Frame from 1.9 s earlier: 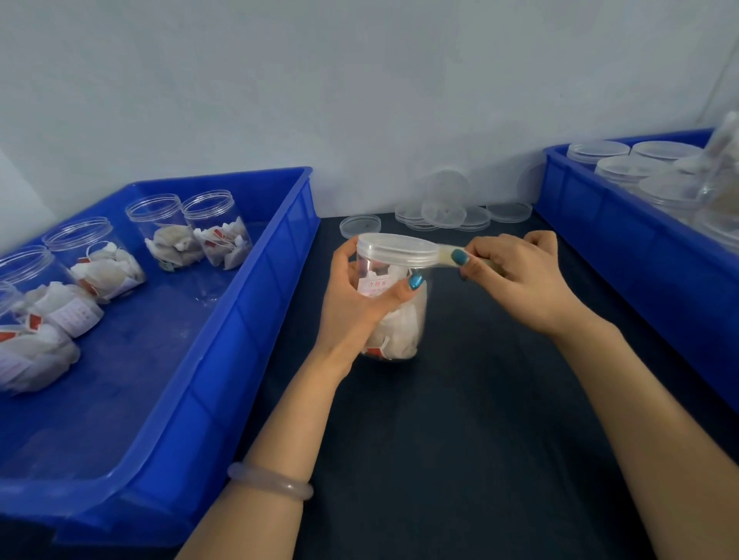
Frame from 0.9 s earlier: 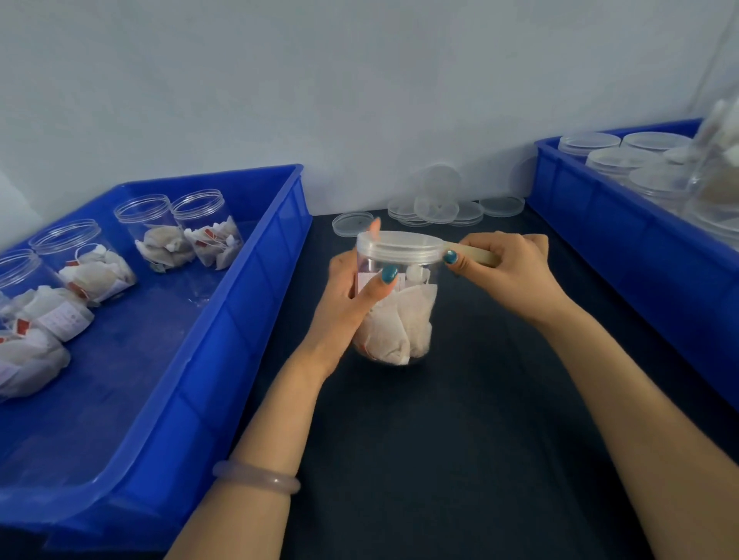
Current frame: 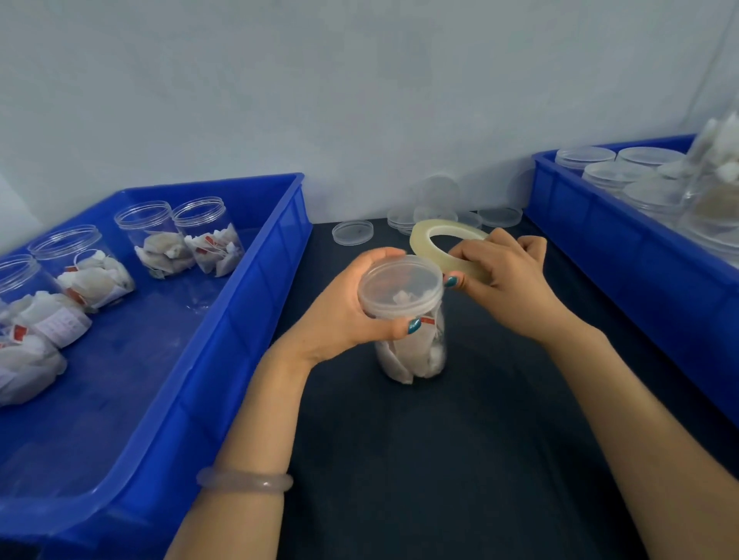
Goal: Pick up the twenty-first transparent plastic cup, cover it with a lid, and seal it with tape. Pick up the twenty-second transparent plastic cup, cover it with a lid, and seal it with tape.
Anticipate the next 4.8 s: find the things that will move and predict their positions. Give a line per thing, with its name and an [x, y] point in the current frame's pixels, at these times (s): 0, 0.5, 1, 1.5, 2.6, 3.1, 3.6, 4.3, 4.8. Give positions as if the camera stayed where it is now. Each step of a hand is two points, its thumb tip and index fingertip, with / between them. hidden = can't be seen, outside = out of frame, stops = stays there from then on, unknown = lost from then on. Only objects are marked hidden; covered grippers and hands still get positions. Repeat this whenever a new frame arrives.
clear lidded cup of tea bags: [408, 323] [411, 334] [409, 335] [425, 343] [454, 273] [673, 224] outside outside outside
roll of clear yellowish tape: [451, 247] [446, 243] [445, 228] [465, 278] hidden [454, 301] stops
clear plastic cup of tea bags: [16, 358] [16, 358] [16, 358] [16, 358] [16, 358] [16, 358] [16, 358] [16, 358] outside
left hand: [416, 332]/[404, 259] [457, 283]/[404, 260] [447, 274]/[413, 263] [459, 279]/[442, 273] [399, 289]/[412, 281] [419, 306]/[432, 298] [418, 323]/[432, 318] [432, 460]/[409, 384] outside
right hand: [442, 266]/[451, 272] [456, 260]/[448, 263] [461, 236]/[454, 247] [454, 294]/[458, 312] [446, 324]/[450, 268] outside outside [397, 324]/[371, 285] outside/[9, 349]

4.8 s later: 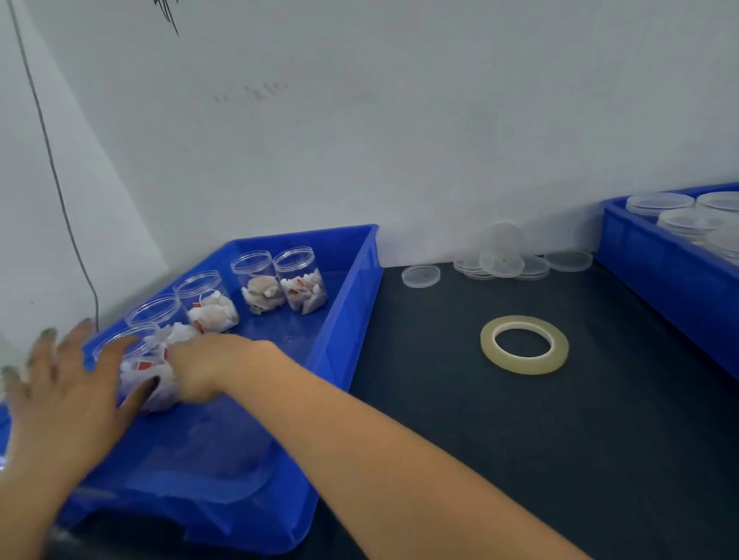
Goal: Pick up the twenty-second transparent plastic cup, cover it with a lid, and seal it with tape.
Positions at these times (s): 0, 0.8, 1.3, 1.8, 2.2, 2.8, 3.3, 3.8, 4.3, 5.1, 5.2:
clear plastic cup of tea bags: [141, 372] [170, 378] [335, 273] [455, 339] [466, 335] [466, 335] [479, 345] [487, 347] [481, 344] [483, 351] [487, 358]
round translucent plastic lid: [501, 263] [501, 263] [501, 263] [501, 263] [501, 263] [481, 258] [470, 307] [484, 309] [475, 310] [465, 306] [464, 307]
left hand: [150, 391]/[128, 352] [158, 371]/[148, 379] [374, 315]/[349, 260] [472, 339]/[427, 290] [482, 339]/[445, 294] [486, 345]/[449, 295] [510, 350]/[448, 280] [512, 329]/[477, 283] [514, 328]/[489, 293] [480, 310]/[475, 286] [468, 306]/[472, 283]
right hand: [171, 381]/[178, 366] [175, 428]/[165, 335] [326, 296]/[372, 222] [456, 364]/[469, 293] [508, 296]/[509, 278] [498, 262]/[498, 255] [471, 302]/[456, 284] [483, 387]/[471, 324] [457, 375]/[469, 332] [466, 370]/[469, 329] [484, 369]/[459, 343]

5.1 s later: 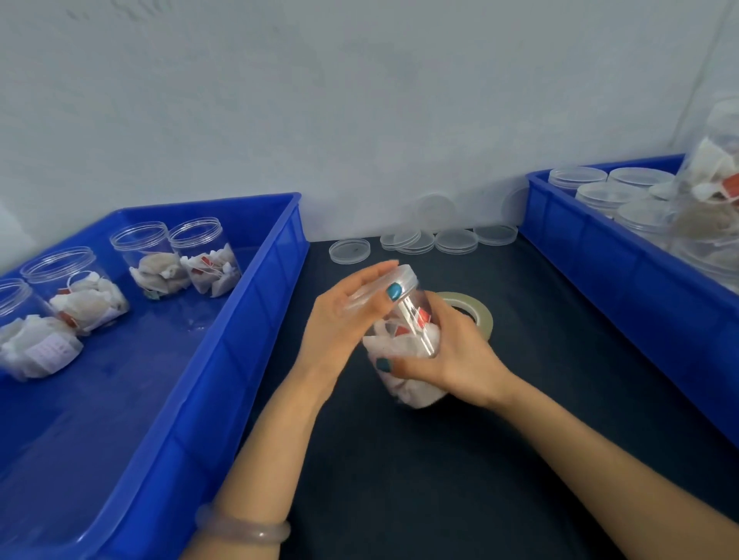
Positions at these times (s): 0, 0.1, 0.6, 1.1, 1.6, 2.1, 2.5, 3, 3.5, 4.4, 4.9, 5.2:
roll of clear yellowish tape: [458, 319] [458, 319] [458, 319] [458, 319] [449, 307] [449, 253] [436, 254] [432, 260] [479, 245] [479, 243] [471, 282] [468, 282]
left hand: [399, 291]/[397, 263] [385, 287]/[393, 260] [406, 295]/[381, 252] [406, 302]/[372, 251] [427, 318]/[390, 260] [417, 293]/[383, 240] [399, 287]/[386, 246] [392, 282]/[386, 276] [405, 282]/[401, 283] [402, 299]/[395, 294] [344, 344]/[343, 345] [335, 337]/[337, 338]
right hand: [384, 360]/[391, 311] [401, 361]/[379, 328] [379, 359]/[399, 293] [420, 391]/[404, 302] [467, 319]/[461, 313] [463, 273]/[450, 262] [446, 281]/[436, 270] [433, 291]/[428, 278] [471, 264]/[477, 257] [473, 275]/[486, 272] [448, 290]/[490, 301] [444, 289]/[486, 300]

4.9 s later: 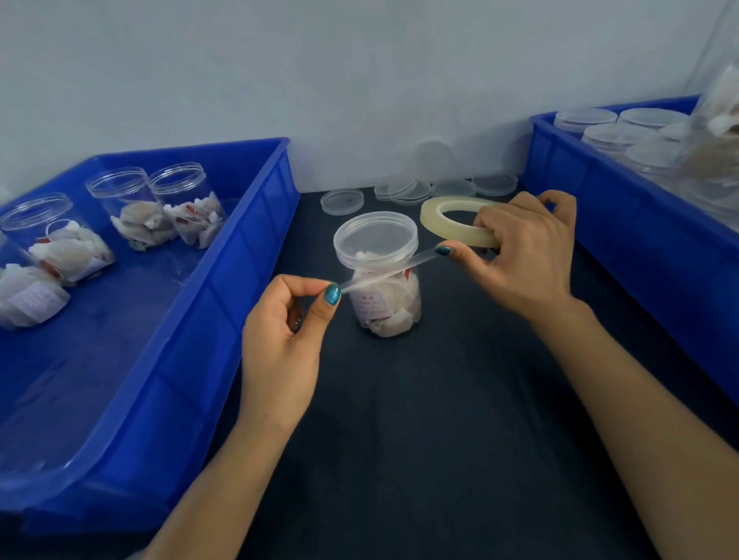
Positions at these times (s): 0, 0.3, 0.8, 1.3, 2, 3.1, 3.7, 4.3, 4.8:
roll of clear yellowish tape: [465, 221] [462, 220] [455, 221] [453, 226] [446, 232] [451, 246] [451, 230] [451, 225] [448, 223]
clear plastic cup of tea bags: [382, 277] [382, 277] [382, 277] [385, 275] [381, 274] [378, 293] [382, 284] [395, 274] [376, 271]
round translucent plastic lid: [375, 238] [375, 238] [375, 238] [378, 236] [376, 236] [380, 236] [384, 231] [399, 221] [373, 220]
left hand: [332, 286]/[331, 286] [324, 280]/[325, 281] [323, 258]/[337, 261] [386, 271]/[356, 223] [348, 239]/[343, 219] [381, 252]/[394, 239] [378, 233]/[389, 220] [404, 233]/[372, 200] [404, 232]/[356, 207]
right hand: [441, 232]/[485, 246] [437, 232]/[481, 245] [435, 229]/[474, 245] [432, 233]/[469, 251] [429, 235]/[461, 254] [422, 234]/[455, 266] [425, 232]/[448, 260] [420, 241]/[439, 242] [441, 224]/[461, 251]

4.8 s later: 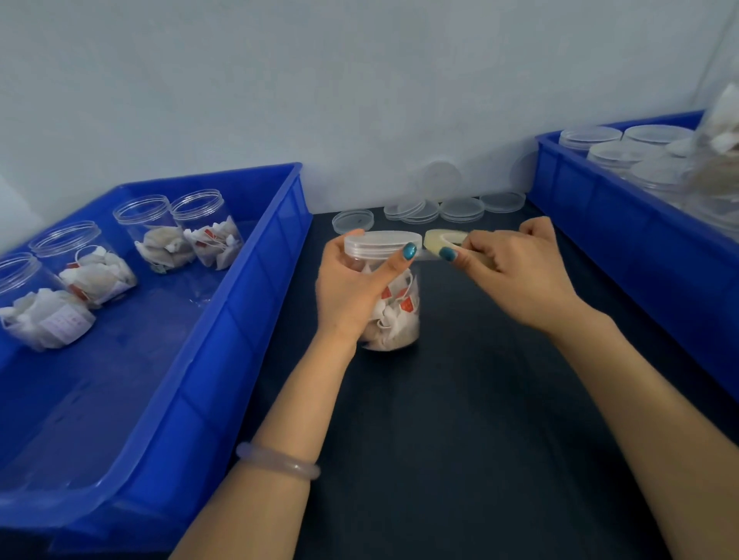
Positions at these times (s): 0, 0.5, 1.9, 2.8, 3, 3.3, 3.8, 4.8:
roll of clear yellowish tape: [456, 244] [469, 247] [469, 233] [452, 231] [461, 216] [458, 215] [449, 212] [452, 295]
clear plastic cup of tea bags: [387, 292] [400, 297] [410, 308] [415, 317] [406, 313] [403, 309] [394, 303] [398, 321]
round translucent plastic lid: [383, 242] [398, 243] [405, 267] [418, 268] [408, 263] [402, 259] [393, 254] hidden
left hand: [413, 254]/[366, 229] [408, 254]/[391, 235] [412, 309]/[401, 247] [459, 278]/[412, 246] [441, 273]/[410, 246] [433, 268]/[406, 241] [427, 262]/[399, 237] [424, 244]/[409, 263]
right hand: [449, 245]/[469, 270] [453, 241]/[480, 265] [456, 260]/[484, 262] [458, 241]/[456, 257] [456, 235]/[461, 256] [452, 222]/[456, 245] [440, 224]/[441, 233] [431, 322]/[421, 294]

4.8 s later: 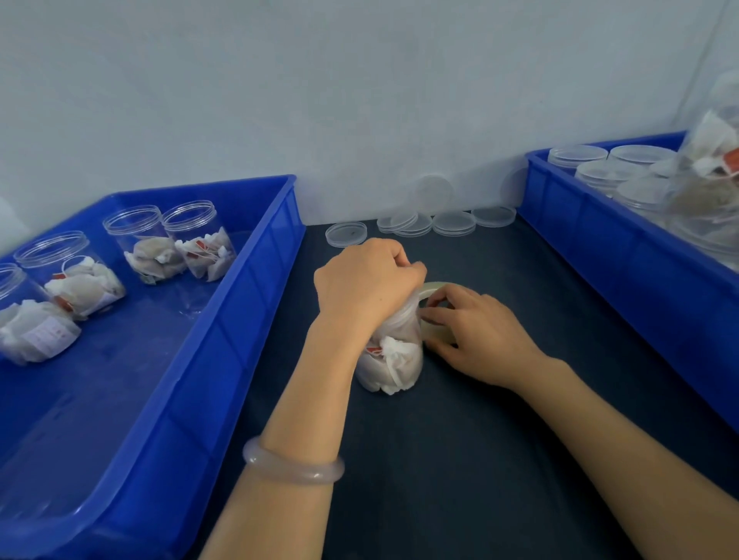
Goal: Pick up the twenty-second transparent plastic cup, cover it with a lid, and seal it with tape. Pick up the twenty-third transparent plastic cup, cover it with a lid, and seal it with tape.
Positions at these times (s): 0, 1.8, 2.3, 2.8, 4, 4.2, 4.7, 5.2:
clear plastic cup of tea bags: [390, 337] outside hidden hidden hidden hidden [713, 139] [713, 139]
clear plastic cup of tea bags: [201, 240] [201, 240] [201, 240] [201, 240] [171, 197] [215, 200] [362, 298] [370, 293]
left hand: [417, 260]/[402, 279] [411, 325]/[427, 322] [411, 330]/[428, 327] [402, 410]/[392, 359] [173, 204]/[180, 213] [206, 210]/[224, 211] [388, 303]/[355, 245] [398, 285]/[351, 236]
right hand: [424, 337]/[414, 309] [699, 190]/outside unknown

